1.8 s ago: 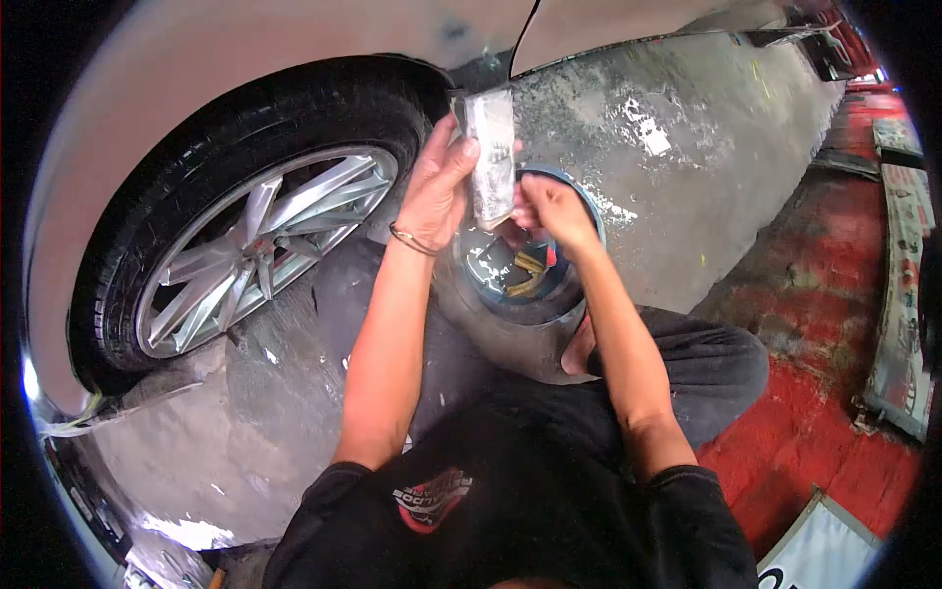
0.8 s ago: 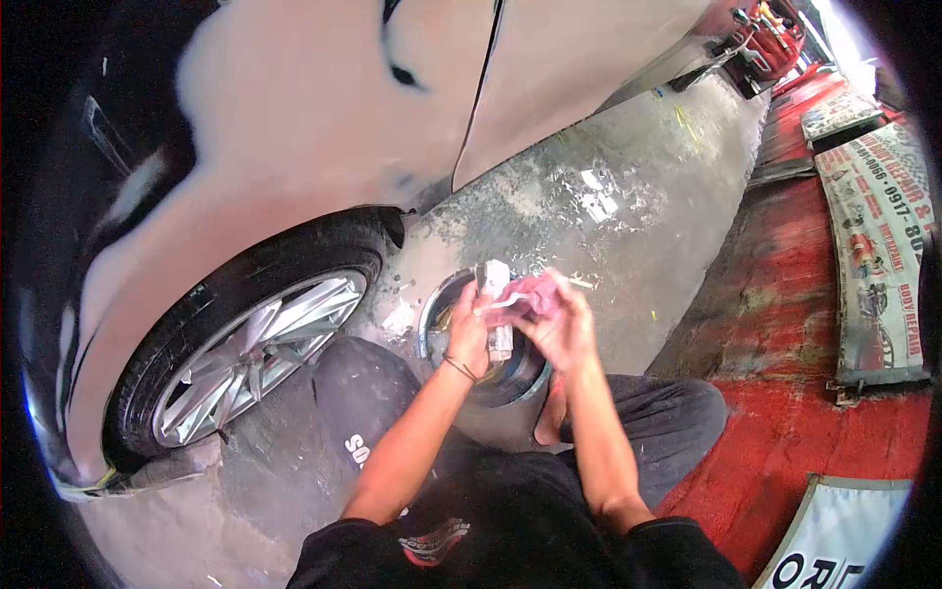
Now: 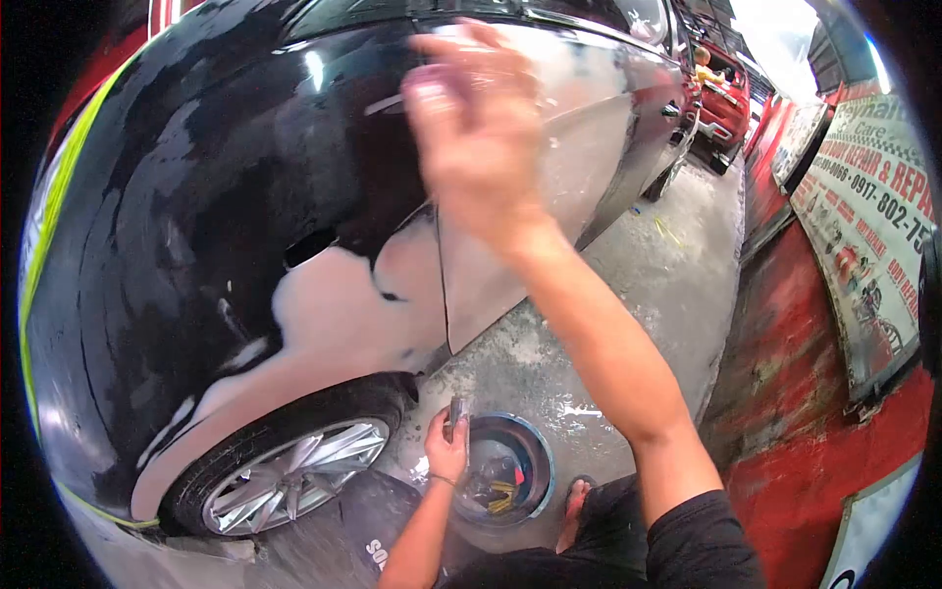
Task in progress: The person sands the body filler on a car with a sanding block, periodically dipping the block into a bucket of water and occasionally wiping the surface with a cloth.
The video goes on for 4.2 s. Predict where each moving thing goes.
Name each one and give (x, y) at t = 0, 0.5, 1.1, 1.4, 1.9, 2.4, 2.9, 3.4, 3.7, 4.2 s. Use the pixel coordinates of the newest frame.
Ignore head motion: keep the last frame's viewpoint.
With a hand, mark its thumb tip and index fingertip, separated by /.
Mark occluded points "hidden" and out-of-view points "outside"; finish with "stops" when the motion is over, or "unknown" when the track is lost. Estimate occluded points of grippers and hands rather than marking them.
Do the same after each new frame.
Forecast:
sanding block wrapped in sandpaper: (453, 418) (443, 427) (440, 429) (440, 426) (427, 447) (447, 419) (458, 412) (435, 430) (465, 420) (498, 429)
pink cloth: (449, 88) (623, 110) (559, 166) (591, 185) (496, 239) (468, 339) (482, 433) (492, 489) (492, 482) (492, 482)
left hand: (462, 421)/(450, 409) (440, 418)/(431, 412) (441, 422)/(433, 416) (441, 421)/(433, 415) (426, 437)/(419, 431) (450, 420)/(443, 417) (458, 417)/(449, 412) (438, 432)/(427, 427) (468, 423)/(460, 417) (501, 437)/(501, 414)
right hand: (427, 103)/(433, 64) (611, 96)/(619, 86) (548, 170)/(550, 147) (595, 163)/(603, 154) (483, 242)/(502, 212) (467, 341)/(476, 322) (472, 473)/(471, 461) (466, 457)/(475, 463) (472, 332)/(469, 344) (556, 367)/(555, 355)

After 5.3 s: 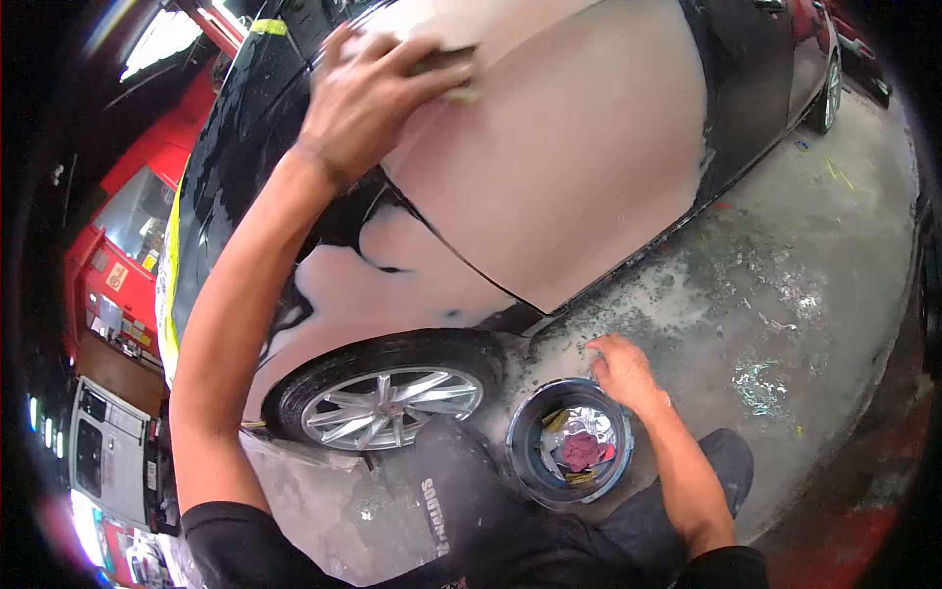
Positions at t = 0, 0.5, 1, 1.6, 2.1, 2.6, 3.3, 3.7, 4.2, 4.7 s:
sanding block wrapped in sandpaper: (434, 71) (419, 97) (423, 109) (467, 70) (512, 35) (541, 328) (370, 146) (403, 25) (433, 46) (443, 56)
left hand: (427, 86)/(473, 67) (414, 105)/(458, 96) (413, 114)/(464, 107) (449, 77)/(502, 72) (496, 45)/(538, 38) (549, 329)/(553, 276) (245, 139)/(233, 106) (278, 154)/(261, 117) (291, 153)/(272, 113) (297, 156)/(290, 110)
right hand: (599, 363)/(593, 347) (602, 351)/(596, 337) (601, 343)/(595, 331) (620, 335)/(615, 321) (623, 326)/(619, 313) (582, 334)/(566, 331) (377, 178)/(378, 135) (396, 64)/(401, 26) (409, 79)/(414, 43) (430, 89)/(437, 58)

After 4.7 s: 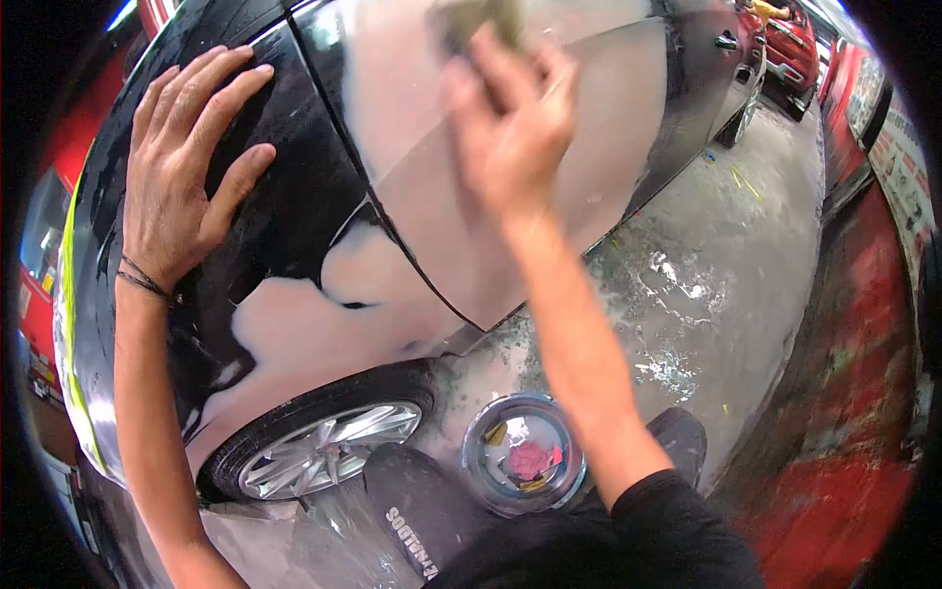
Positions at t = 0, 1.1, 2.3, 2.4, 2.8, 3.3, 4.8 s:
sanding block wrapped in sandpaper: (486, 44) (466, 95) (496, 70) (436, 168) (384, 148) (394, 137) (508, 63)
left hand: (251, 141)/(259, 68) (257, 147)/(263, 66) (258, 148)/(262, 68) (258, 150)/(261, 72) (239, 129)/(256, 70) stops
right hand: (454, 80)/(477, 45) (445, 128)/(467, 86) (469, 105)/(491, 70) (425, 191)/(433, 146) (397, 170)/(412, 122) (422, 156)/(434, 106) (484, 107)/(498, 70)

